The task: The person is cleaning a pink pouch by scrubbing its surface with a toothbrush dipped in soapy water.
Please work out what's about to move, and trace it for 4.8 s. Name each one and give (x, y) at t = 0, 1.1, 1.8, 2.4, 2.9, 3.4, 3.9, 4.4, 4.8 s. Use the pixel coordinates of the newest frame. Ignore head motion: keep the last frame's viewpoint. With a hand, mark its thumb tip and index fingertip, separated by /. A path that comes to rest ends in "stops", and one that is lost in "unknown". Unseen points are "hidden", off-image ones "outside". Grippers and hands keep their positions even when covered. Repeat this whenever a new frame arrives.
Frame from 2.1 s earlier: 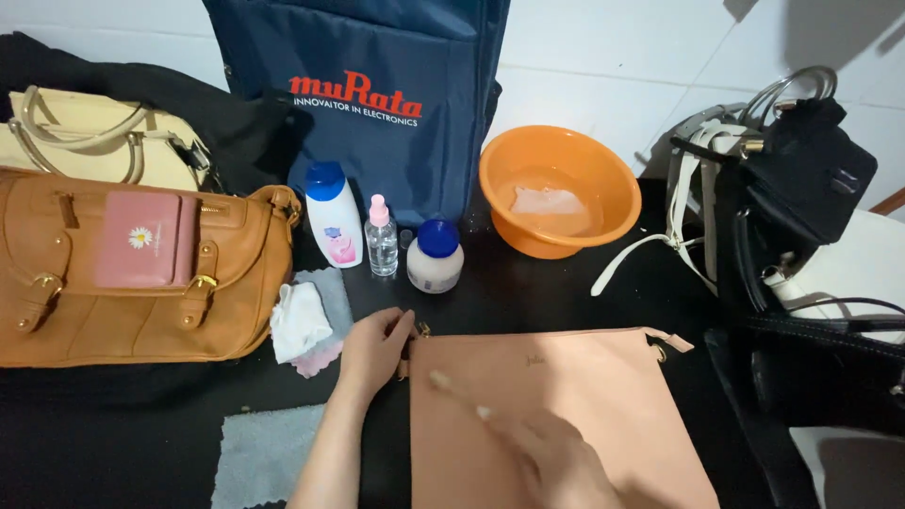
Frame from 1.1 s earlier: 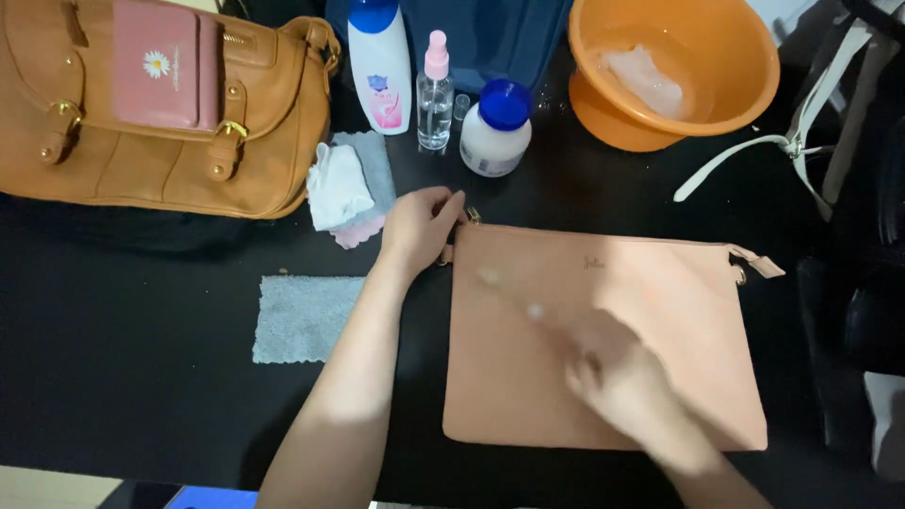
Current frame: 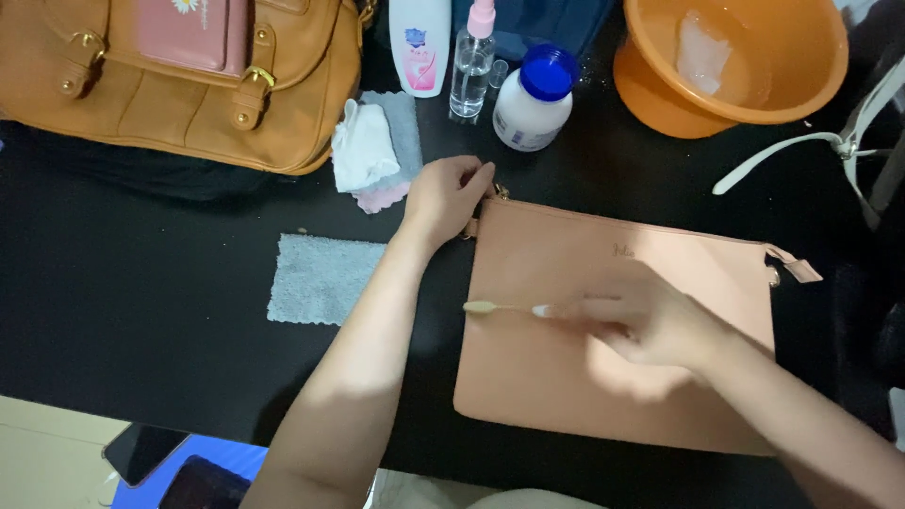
toothbrush with white grip: (543, 311) (537, 378) (549, 337) (540, 323) (545, 351) (557, 380) (560, 337) (605, 307) (584, 305)
right hand: (586, 322)/(568, 312) (593, 389)/(583, 369) (602, 362)/(575, 355) (591, 373)/(546, 330) (610, 378)/(576, 347) (612, 377)/(567, 378) (613, 367)/(576, 338) (625, 356)/(611, 363) (597, 339)/(591, 347)

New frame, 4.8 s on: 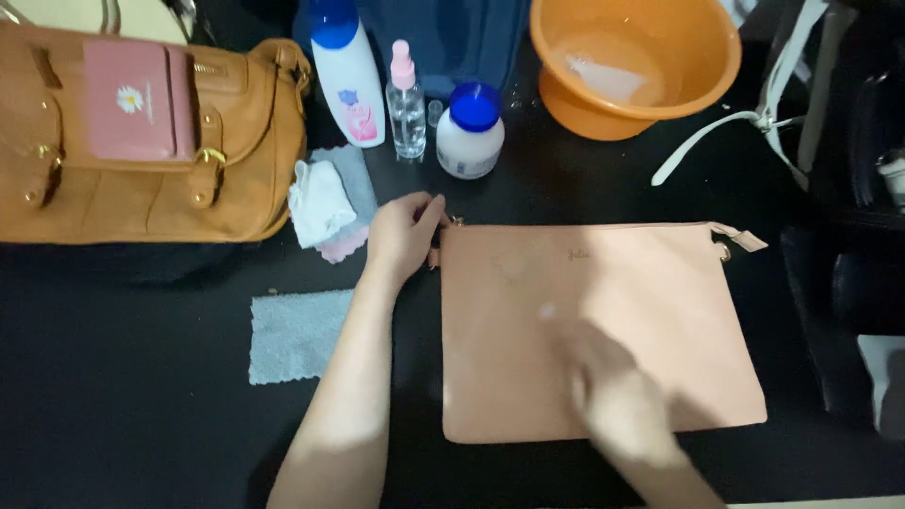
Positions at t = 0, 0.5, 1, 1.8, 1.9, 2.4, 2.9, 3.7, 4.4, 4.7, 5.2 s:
toothbrush with white grip: (549, 312) (548, 286) (546, 278) (521, 255) (520, 258) (511, 259) (519, 288) (520, 280) (517, 266) (502, 256) (507, 256)
left hand: (439, 196)/(442, 229) (444, 196)/(458, 219) (443, 195)/(458, 219) (438, 193)/(453, 213) (437, 193)/(453, 212) (433, 194)/(448, 211) (433, 194)/(449, 215) stops
right hand: (566, 342)/(563, 351) (567, 346)/(557, 330) (567, 324)/(542, 282) (543, 281)/(531, 267) (537, 286)/(532, 273) (515, 283)/(528, 283) (544, 323)/(530, 308) (539, 301)/(537, 286) (557, 264)/(541, 258) (536, 264)/(505, 255) (542, 278)/(526, 274)

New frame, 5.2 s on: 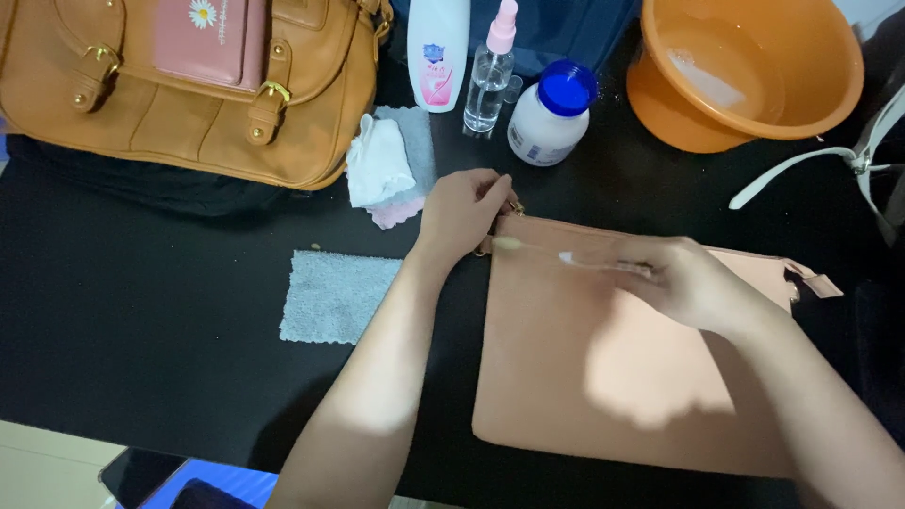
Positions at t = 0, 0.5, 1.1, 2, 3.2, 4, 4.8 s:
toothbrush with white grip: (568, 257) (569, 262) (584, 296) (589, 327) (581, 345) (579, 272) (640, 312)
right hand: (605, 289)/(583, 281) (610, 281)/(578, 259) (615, 354)/(600, 296) (608, 381)/(598, 328) (603, 377)/(611, 372) (597, 304)/(606, 303) (650, 358)/(642, 320)

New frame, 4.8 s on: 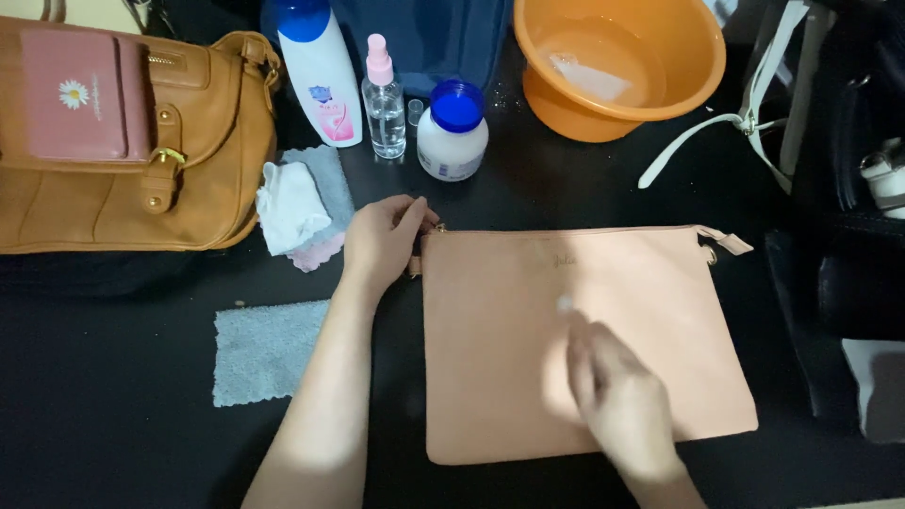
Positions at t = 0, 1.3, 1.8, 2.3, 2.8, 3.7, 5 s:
toothbrush with white grip: (564, 304) (543, 345) (544, 350) (543, 357) (555, 337) (550, 345) (551, 370)
left hand: (419, 198)/(436, 226) (419, 199)/(436, 224) (420, 199)/(436, 226) (419, 199)/(434, 225) (420, 200)/(436, 225) (419, 201)/(434, 227) (558, 399)/(569, 384)
right hand: (582, 346)/(567, 311) (585, 363)/(573, 357) (585, 365)/(577, 355) (586, 375)/(576, 370) (592, 373)/(586, 376) (585, 373)/(568, 361) (587, 375)/(573, 369)

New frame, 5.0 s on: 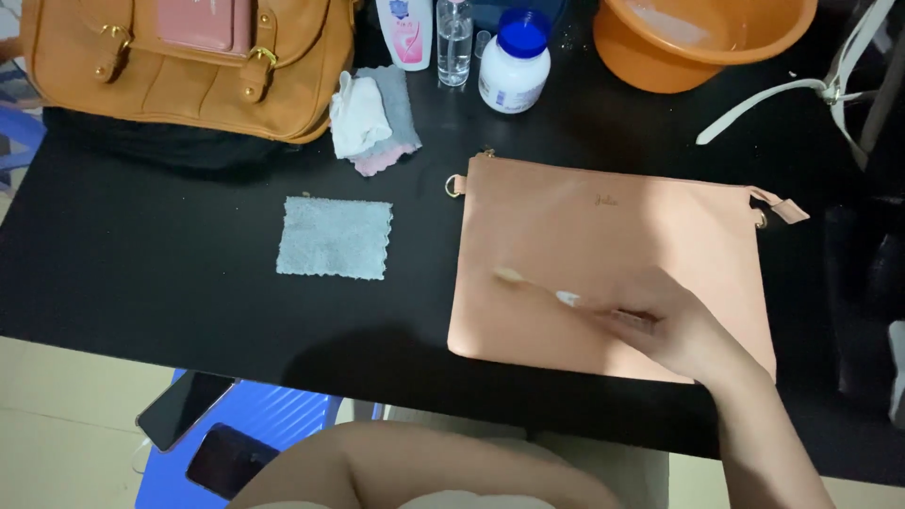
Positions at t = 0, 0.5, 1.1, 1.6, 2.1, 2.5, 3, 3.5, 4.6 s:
toothbrush with white grip: (568, 298) (557, 297) (553, 306) (539, 306) (538, 336) (535, 308) (557, 304) (558, 329) (528, 249)
left hand: (570, 320)/(583, 310) (619, 461)/(642, 455) (460, 133)/(464, 133) (480, 155)/(489, 155) (475, 152)/(488, 155) (474, 154)/(488, 156) (474, 152)/(487, 156) (474, 152)/(487, 156) (458, 137)/(476, 146)
right hand: (601, 304)/(589, 302) (590, 299)/(570, 292) (586, 326)/(601, 322) (580, 320)/(565, 307) (591, 334)/(585, 327) (578, 322)/(544, 314) (590, 334)/(581, 325) (594, 355)/(574, 340) (561, 252)/(550, 242)

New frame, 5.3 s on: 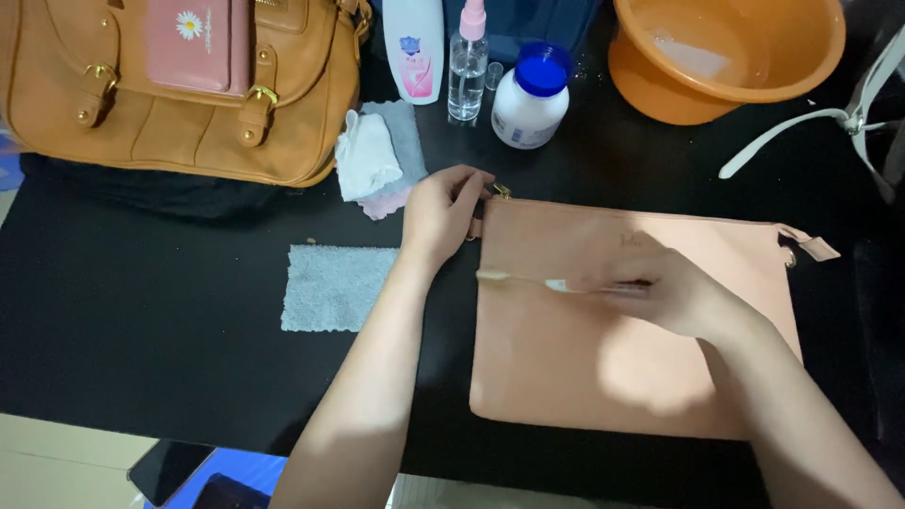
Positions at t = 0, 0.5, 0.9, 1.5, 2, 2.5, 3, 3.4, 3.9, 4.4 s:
toothbrush with white grip: (557, 284) (574, 316) (634, 279) (666, 288) (630, 288) (688, 282) (689, 283) (631, 302) (637, 301) (634, 287)
left hand: (475, 174)/(492, 175) (478, 176)/(496, 186) stops
right hand: (599, 283)/(607, 285) (619, 320)/(619, 324) (654, 329)/(642, 306) (665, 336)/(666, 316) (650, 326)/(646, 305) (692, 322)/(690, 306) (688, 330)/(688, 306) (664, 339)/(660, 303) (656, 343)/(643, 314) (652, 326)/(664, 323)

